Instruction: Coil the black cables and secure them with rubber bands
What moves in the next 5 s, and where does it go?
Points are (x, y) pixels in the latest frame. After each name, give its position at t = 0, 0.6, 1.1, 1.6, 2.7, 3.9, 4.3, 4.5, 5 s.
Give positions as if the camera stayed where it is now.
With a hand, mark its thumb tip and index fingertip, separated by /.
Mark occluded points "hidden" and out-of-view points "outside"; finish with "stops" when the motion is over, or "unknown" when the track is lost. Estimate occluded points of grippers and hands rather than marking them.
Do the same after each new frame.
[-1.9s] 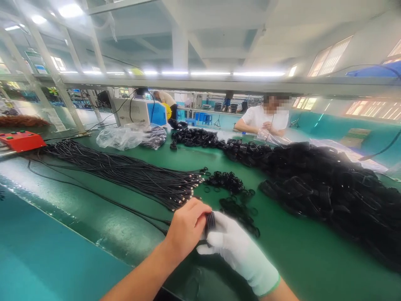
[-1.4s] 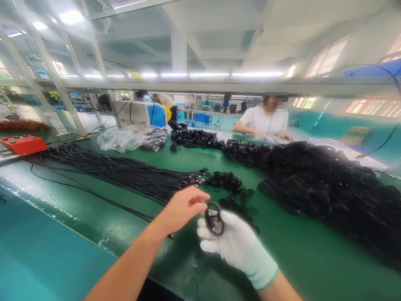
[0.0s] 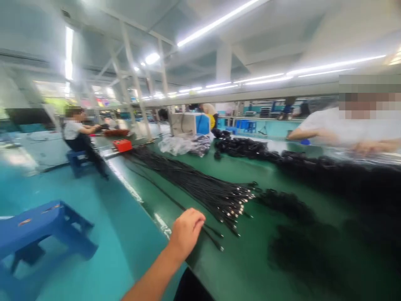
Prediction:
black cable: (166, 195) (163, 198) (257, 206) outside (345, 253) hidden (319, 258) (332, 253) (316, 282)
left hand: (204, 222)/(210, 223) (191, 212)/(190, 211) (242, 201)/(244, 207) (286, 231)/(291, 240) (263, 253)/(264, 264) (275, 253)/(269, 249) (248, 242)/(252, 253) (259, 263)/(260, 273) (255, 244)/(258, 253)

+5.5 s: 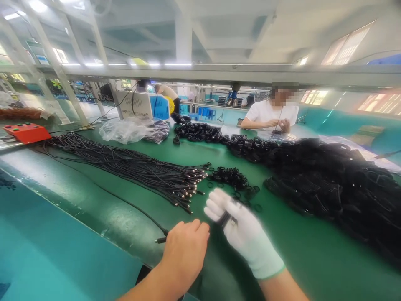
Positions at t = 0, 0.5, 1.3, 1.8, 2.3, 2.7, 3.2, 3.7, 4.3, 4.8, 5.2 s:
black cable: (224, 220) (208, 247) (212, 245) (208, 242) (215, 259) (215, 255) (217, 234) (216, 233) (217, 232) (229, 215) (236, 200)
left hand: (202, 231)/(203, 239) (207, 224)/(200, 221) (202, 222)/(207, 224) (202, 235)/(210, 233) (209, 244)/(227, 242) (206, 236)/(226, 241) (207, 220)/(217, 215) (213, 219)/(210, 218) (209, 217)/(209, 216) (211, 185)/(212, 185) (218, 198)/(217, 205)
right hand: (228, 200)/(219, 192) (206, 235)/(192, 230) (209, 238)/(196, 245) (205, 267)/(198, 291) (208, 299)/outside (245, 244)/(217, 237) (212, 242)/(199, 224) (211, 233)/(200, 227) (209, 233)/(204, 232) (226, 203)/(220, 205) (221, 198)/(226, 194)

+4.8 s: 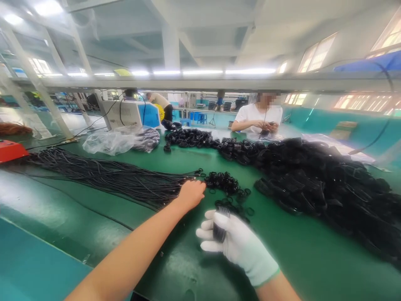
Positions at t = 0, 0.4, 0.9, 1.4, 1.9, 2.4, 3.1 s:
black cable: (220, 226) (226, 209) (229, 229) (225, 221) (213, 233) (228, 229) (214, 227)
black rubber band: hidden (210, 216) (206, 236) (205, 227) (214, 250) (213, 227) (214, 224)
left hand: (203, 194)/(204, 194) (209, 208)/(208, 215) (200, 223)/(199, 232) (200, 239)/(208, 225) (213, 259)/(213, 235) (210, 230)/(210, 233) (207, 217)/(216, 209)
right hand: (215, 214)/(210, 216) (210, 209)/(217, 202) (229, 247)/(214, 227) (213, 234)/(209, 211) unknown

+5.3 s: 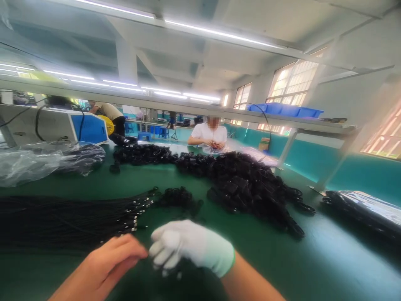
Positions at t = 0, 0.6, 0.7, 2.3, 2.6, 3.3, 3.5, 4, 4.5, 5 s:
black cable: (149, 253) (161, 243) (159, 238) (157, 272) (169, 266) (160, 281) (165, 262) outside (162, 263) (147, 292)
right hand: (171, 230)/(168, 230) (158, 260)/(138, 284) (187, 224)/(174, 233) (153, 285)/(125, 290) (168, 243)/(153, 240) unknown

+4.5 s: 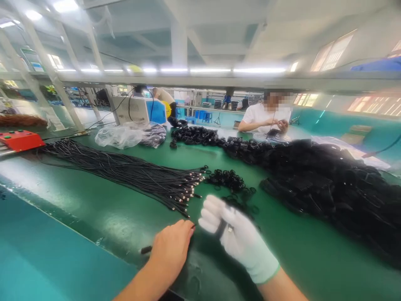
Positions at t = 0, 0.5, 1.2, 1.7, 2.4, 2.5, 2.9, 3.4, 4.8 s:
black cable: (221, 229) (213, 245) (215, 249) (206, 256) (211, 281) (215, 290) (211, 259) (215, 241) (218, 239)
left hand: (188, 230)/(192, 237) (211, 239)/(202, 234) (205, 222)/(210, 227) (202, 246)/(206, 246) (210, 263)/(227, 261) (208, 258)/(225, 261) (203, 238)/(221, 243) (207, 227)/(212, 221) (205, 223)/(212, 227)
right hand: (223, 210)/(212, 202) (212, 231)/(199, 229) (216, 245)/(201, 244) (202, 288)/outside (206, 300)/outside (228, 285)/outside (209, 290)/(199, 233) (211, 243)/(199, 237) (207, 247)/(205, 243)

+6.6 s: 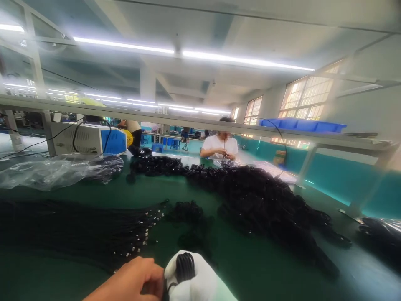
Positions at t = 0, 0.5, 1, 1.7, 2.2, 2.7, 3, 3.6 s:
black cable: (185, 268) (174, 281) (176, 278) (179, 280) (171, 281) (169, 272) (164, 279) (157, 290)
black rubber band: hidden (173, 290) (164, 286) (174, 285) hidden hidden hidden hidden
right hand: outside/(173, 278) outside/(164, 273) outside/(167, 279) outside/(161, 276) (180, 252)/(159, 279) outside/(162, 262) outside/(152, 275) outside/(147, 284)

